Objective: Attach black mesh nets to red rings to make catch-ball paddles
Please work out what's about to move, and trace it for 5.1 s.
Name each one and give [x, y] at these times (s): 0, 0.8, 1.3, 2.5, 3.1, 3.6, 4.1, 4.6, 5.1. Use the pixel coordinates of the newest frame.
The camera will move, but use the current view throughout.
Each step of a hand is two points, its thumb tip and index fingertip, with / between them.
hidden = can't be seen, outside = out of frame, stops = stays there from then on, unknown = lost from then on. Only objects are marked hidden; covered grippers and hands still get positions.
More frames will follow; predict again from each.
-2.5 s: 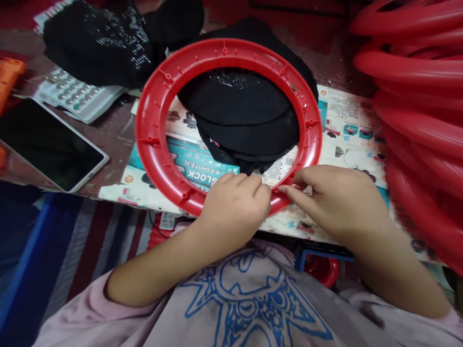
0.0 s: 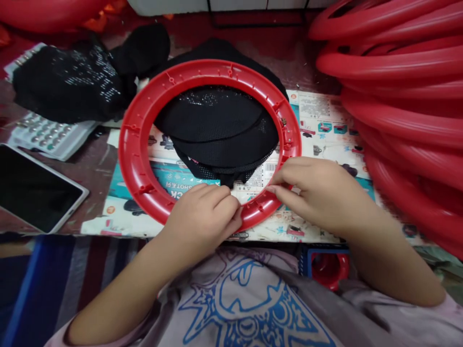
red plastic ring: [211, 147] [203, 152] [197, 150] [193, 154] [186, 156] [190, 155] [185, 155] [163, 152] [166, 150]
left hand: [238, 204]/[229, 214] [243, 199]/[237, 209] [238, 206]/[230, 213] [244, 207]/[235, 209] [235, 206]/[235, 217] [238, 206]/[236, 215] [234, 205]/[233, 216] [231, 198]/[231, 212] [229, 196]/[230, 210]
right hand: [275, 185]/[277, 193] [277, 185]/[281, 188] [266, 187]/[279, 192] [269, 186]/[276, 192] [269, 178]/[271, 182] [265, 191]/[264, 200] [265, 183]/[261, 184] [265, 210]/[237, 182] [282, 172]/[268, 176]

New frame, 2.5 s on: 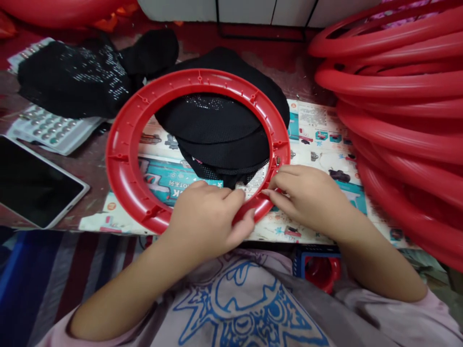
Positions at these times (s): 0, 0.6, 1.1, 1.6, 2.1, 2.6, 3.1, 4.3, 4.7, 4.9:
red plastic ring: [198, 154] [192, 156] [196, 155] [191, 155] [171, 151] [172, 150] [179, 142] [181, 142] [174, 148] [170, 150]
left hand: [245, 207]/[236, 210] [236, 206]/[235, 216] [239, 206]/[236, 215] [235, 205]/[234, 216] [232, 198]/[232, 212] [231, 196]/[231, 210] [230, 206]/[235, 209] [230, 204]/[236, 208] [231, 206]/[233, 209] [231, 199]/[233, 212]
right hand: [269, 188]/[275, 194] [270, 181]/[271, 185] [266, 193]/[264, 201] [266, 185]/[262, 186] [270, 209]/[239, 183] [282, 175]/[269, 178] [274, 185]/[264, 166] [275, 184]/[265, 169] [272, 173]/[262, 164] [274, 173]/[263, 162]

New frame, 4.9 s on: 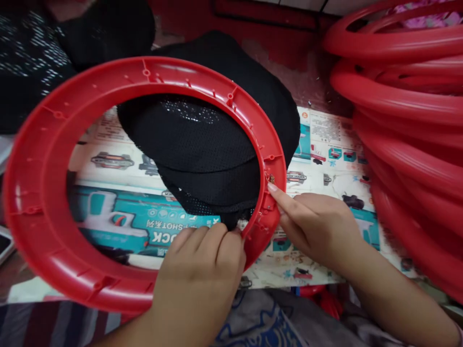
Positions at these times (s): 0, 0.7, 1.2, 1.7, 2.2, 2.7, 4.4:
red plastic ring: [145, 183] [148, 193] [153, 198] [156, 248] hidden hidden [243, 226]
left hand: [231, 242]/[234, 258] [232, 236]/[231, 254] [232, 240]/[231, 258] [225, 310]/[225, 312] outside outside [283, 300]/[285, 269]
right hand: [285, 209]/[270, 189] [283, 208]/[270, 190] [303, 188]/[292, 177] [241, 171]/[233, 150] [237, 151]/[234, 147] unknown

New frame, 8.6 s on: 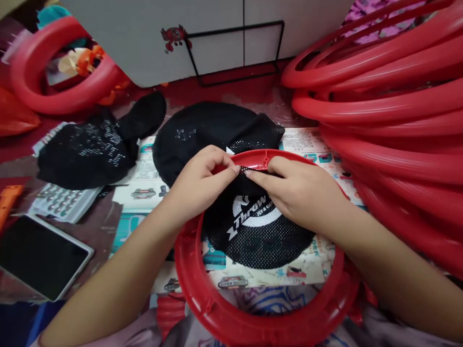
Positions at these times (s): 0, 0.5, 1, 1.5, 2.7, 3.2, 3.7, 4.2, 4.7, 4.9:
red plastic ring: [266, 249] [265, 240] [264, 240] [264, 240] [265, 240] [259, 240] stops
left hand: [238, 166]/[232, 174] [235, 170]/[231, 177] [239, 178]/[253, 173] [242, 179]/[258, 171] [241, 186]/[263, 165] [238, 189]/[249, 166] [255, 158]/[257, 154] [258, 167]/[255, 172] stops
right hand: [267, 183]/[248, 174] [265, 185]/[248, 176] [276, 172]/[266, 171] [273, 173]/[264, 173] [289, 178]/[278, 179] [287, 202]/[273, 198] [298, 171]/[292, 177] [273, 165]/[270, 174] [274, 165]/[272, 177] [274, 169]/[269, 176]

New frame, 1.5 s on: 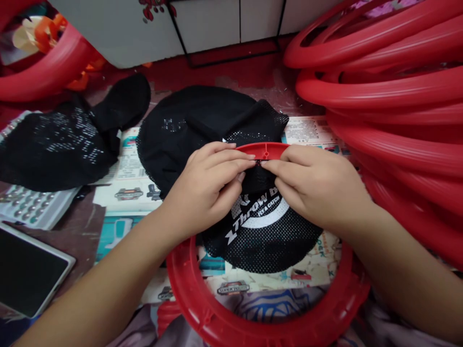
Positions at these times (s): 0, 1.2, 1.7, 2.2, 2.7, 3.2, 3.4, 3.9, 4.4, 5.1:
left hand: [240, 177]/[258, 167] [240, 185]/[265, 161] [237, 188]/[249, 161] [257, 153]/[258, 148] [259, 163]/[256, 168] [260, 164]/[257, 166] [261, 165]/[257, 168] [262, 166]/[259, 166] [257, 172]/[262, 172] [258, 171]/[264, 172]
right hand: [277, 170]/[266, 170] [295, 175]/[281, 176] [292, 201]/[276, 196] [307, 168]/[298, 174] [276, 160]/[272, 170] [277, 160]/[274, 173] [277, 165]/[271, 172] [278, 173]/[272, 177] [277, 178]/[271, 180] [277, 178]/[267, 180]

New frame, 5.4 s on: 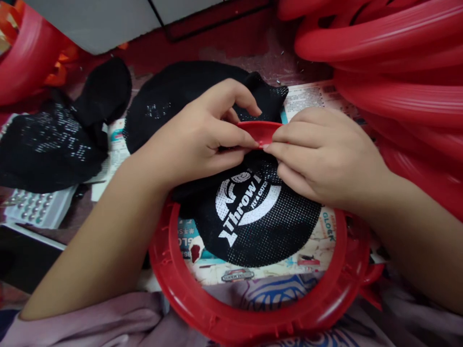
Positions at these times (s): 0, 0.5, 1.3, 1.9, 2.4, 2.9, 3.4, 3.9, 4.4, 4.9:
red plastic ring: [259, 235] [259, 236] [252, 238] [253, 237] [254, 239] [257, 237] [256, 234] [255, 234] [266, 232] [268, 244]
left hand: [254, 152]/[261, 156] [251, 149]/[259, 152] [247, 139]/[240, 145] [250, 140]/[244, 146] [250, 145]/[240, 152] [248, 145]/[265, 137] [256, 162]/[285, 157] [259, 163]/[283, 156] [255, 141]/[276, 129] [257, 144]/[255, 143]
right hand: [274, 155]/[268, 162] [283, 148]/[269, 154] [280, 150]/[263, 151] [281, 153]/[264, 150] [283, 158]/[272, 156] [302, 161]/[287, 169] [315, 158]/[297, 168] [309, 154]/[294, 162] [302, 174]/[293, 180] [283, 164]/[266, 159]

